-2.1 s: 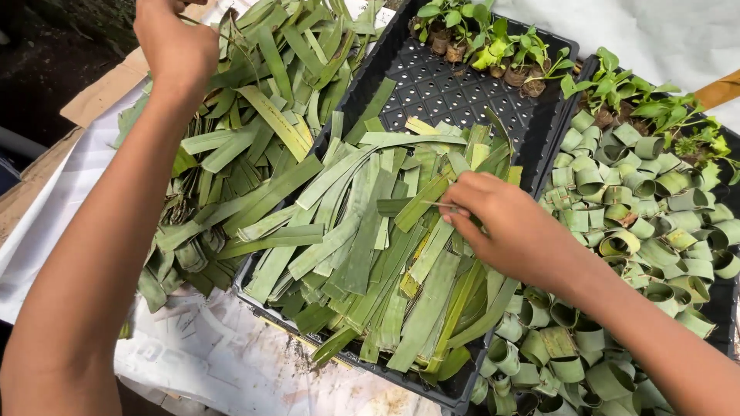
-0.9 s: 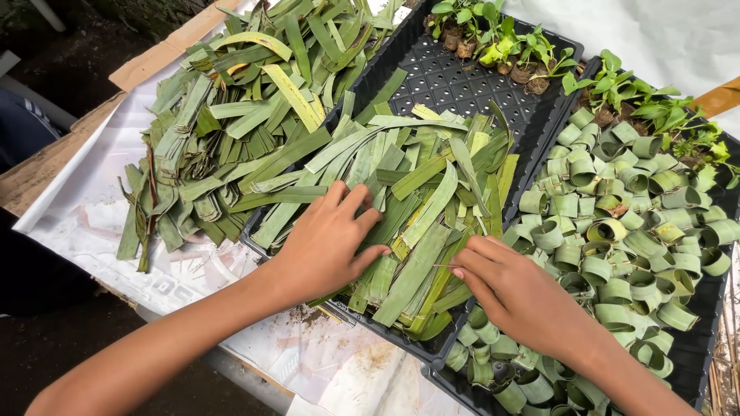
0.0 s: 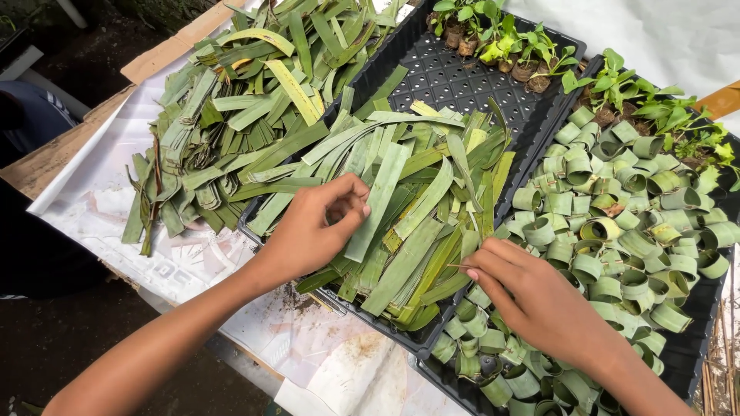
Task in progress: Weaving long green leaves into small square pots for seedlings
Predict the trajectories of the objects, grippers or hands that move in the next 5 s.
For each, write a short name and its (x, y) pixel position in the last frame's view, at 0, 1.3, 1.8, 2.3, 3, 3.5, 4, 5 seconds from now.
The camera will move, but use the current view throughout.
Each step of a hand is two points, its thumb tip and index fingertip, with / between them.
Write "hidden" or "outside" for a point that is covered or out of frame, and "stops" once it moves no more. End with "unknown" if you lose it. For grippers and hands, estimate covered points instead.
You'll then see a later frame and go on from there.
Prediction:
pale green leaf strip: (377, 201) (654, 317) (644, 303) (614, 295) (612, 291) (633, 299) (661, 303) (652, 308)
thin brown stick: (460, 267) hidden hidden hidden hidden hidden (680, 334) (678, 322)
left hand: (365, 211)/(363, 216) (621, 312)/(627, 318) (605, 303)/(614, 300) (587, 279)/(597, 294) (584, 276)/(594, 272) (599, 292)/(611, 287) (628, 319)/(633, 297) (619, 320)/(626, 304)
right hand: (473, 274)/(462, 275) (651, 316)/(635, 290) (624, 301)/(639, 279) (601, 308)/(621, 286) (584, 323)/(599, 285) (599, 314)/(605, 306) (619, 310)/(624, 308) (609, 311)/(612, 305)

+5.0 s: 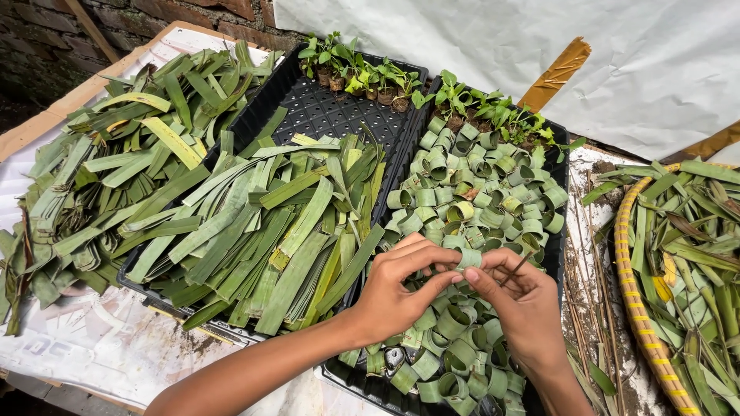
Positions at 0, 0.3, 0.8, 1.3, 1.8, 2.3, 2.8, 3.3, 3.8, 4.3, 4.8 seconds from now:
pale green leaf strip: (468, 259) (466, 257) (455, 243) (456, 247) (461, 263) (457, 259) stops
thin brown stick: (515, 270) (509, 266) (463, 259) (461, 262) (463, 260) (466, 257) (457, 259) (456, 258) (456, 259) (456, 259) hidden
left hand: (460, 278)/(462, 263) (458, 272)/(458, 259) (448, 255)/(447, 247) (452, 264)/(448, 253) (452, 276)/(455, 276) (450, 257)/(452, 260) (447, 258)/(450, 263) (446, 251)/(449, 259) (445, 253)/(450, 261) (443, 258)/(451, 262) (442, 264)/(453, 257)
right hand: (467, 276)/(469, 270) (470, 269)/(467, 266) (475, 273)/(467, 264) (473, 276)/(467, 262) (472, 277)/(464, 284) (473, 274)/(466, 275) (467, 275)/(458, 279) (463, 277)/(462, 270) (468, 273)/(467, 275) (460, 273)/(451, 283) (462, 275)/(460, 280)

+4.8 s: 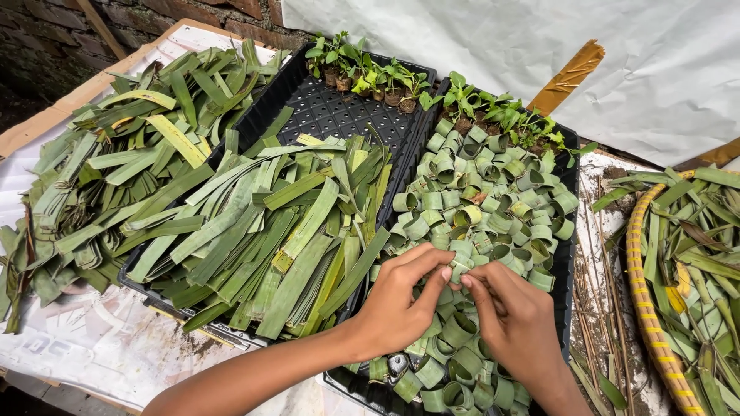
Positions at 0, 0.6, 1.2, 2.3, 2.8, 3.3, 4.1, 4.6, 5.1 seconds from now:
pale green leaf strip: (459, 267) (458, 267) (461, 257) (458, 255) (457, 248) (461, 259) (461, 253) hidden hidden
thin brown stick: hidden hidden hidden (466, 272) (479, 264) (476, 264) (470, 264) (447, 279) (364, 255)
left hand: (448, 270)/(459, 263) (451, 278)/(455, 277) (456, 273)/(459, 269) (454, 264)/(451, 269) (450, 257)/(449, 241) (448, 271)/(473, 251) (427, 257)/(448, 257) (316, 251)/(326, 237) (267, 265)/(263, 252)
right hand: (467, 281)/(466, 287) (459, 287)/(460, 296) (467, 282)/(464, 281) (477, 276)/(478, 277) (486, 272)/(473, 258) (485, 268)/(475, 255) (479, 269)/(471, 271) (462, 280)/(450, 277) (376, 261)/(371, 259)

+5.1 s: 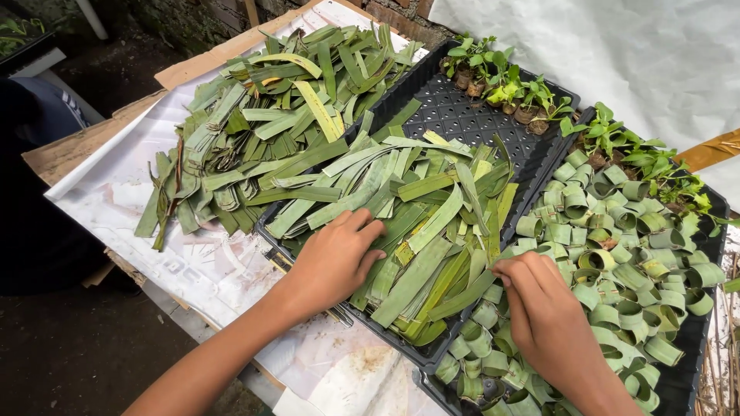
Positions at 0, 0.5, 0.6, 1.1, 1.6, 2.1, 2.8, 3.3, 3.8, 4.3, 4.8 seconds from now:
broad green leaf strip: (410, 281) (410, 281) (410, 281) (426, 277) (462, 296) (554, 331) (604, 323) (601, 311) (620, 317) (639, 327) (629, 324)
left hand: (380, 251)/(377, 237) (385, 248)/(386, 234) (398, 257)/(398, 242) (434, 285)/(426, 281) (444, 292)/(456, 292) (554, 305)/(575, 312) (586, 318)/(598, 312) (583, 299)/(598, 293) (594, 314)/(612, 300) (615, 322)/(621, 312) (608, 334)/(619, 323)
right hand: (506, 280)/(496, 277) (443, 287)/(439, 265) (439, 277)/(431, 258) (444, 262)/(453, 261) (518, 254)/(525, 255) (567, 334)/(573, 327) (619, 326)/(640, 310) (589, 331)/(605, 313) (611, 335)/(633, 338) (622, 336)/(628, 333) (616, 333)/(615, 343)

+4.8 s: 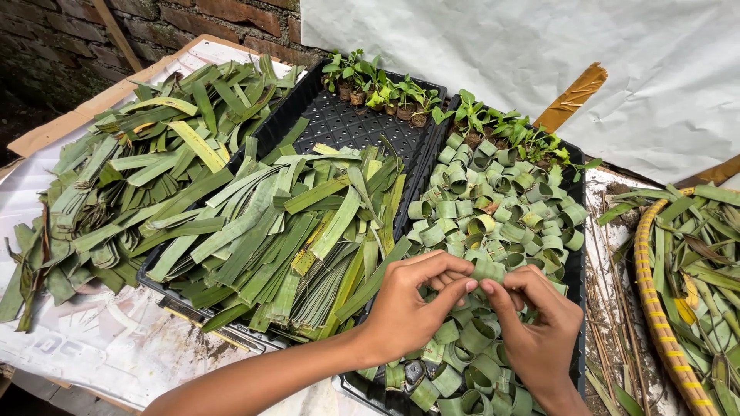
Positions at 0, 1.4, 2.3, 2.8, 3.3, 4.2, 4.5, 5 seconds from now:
broad green leaf strip: (488, 273) (466, 257) (474, 269) (473, 271) (480, 267) stops
left hand: (474, 287)/(481, 274) (460, 265)/(465, 261) (464, 288)/(469, 286) (460, 289)/(466, 287) (463, 291)/(474, 288) (468, 270)/(474, 270) stops
right hand: (486, 284)/(489, 294) (481, 286)/(473, 287) (480, 295)/(488, 321) (480, 294)/(481, 309) (486, 291)/(491, 297) (492, 286)/(491, 300) (490, 284)/(488, 298) (496, 288)/(488, 290)

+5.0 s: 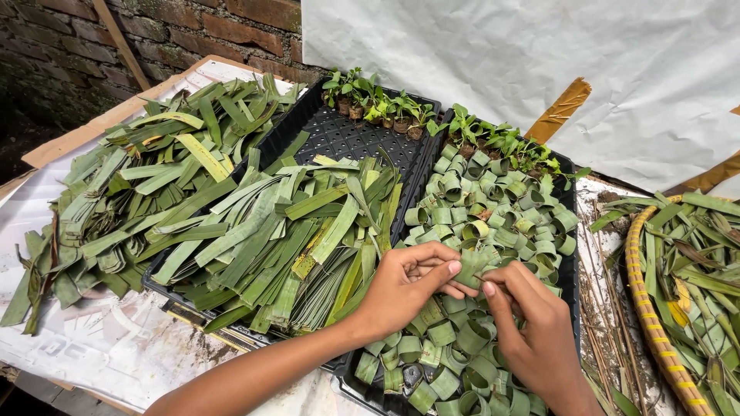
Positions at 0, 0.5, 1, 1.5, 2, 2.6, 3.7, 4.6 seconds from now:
left hand: (461, 267)/(470, 270) (461, 265)/(466, 269) (456, 262)/(463, 269) (459, 261)/(468, 268) (461, 264)/(467, 271) (465, 276)/(464, 271) (468, 287)/(456, 294) (468, 278)/(470, 281)
right hand: (488, 287)/(481, 290) (488, 288)/(478, 286) (482, 291)/(476, 291) (484, 291)/(482, 285) (489, 289)/(485, 289) (484, 281)/(476, 283) (473, 292)/(472, 307) (478, 296)/(473, 305)

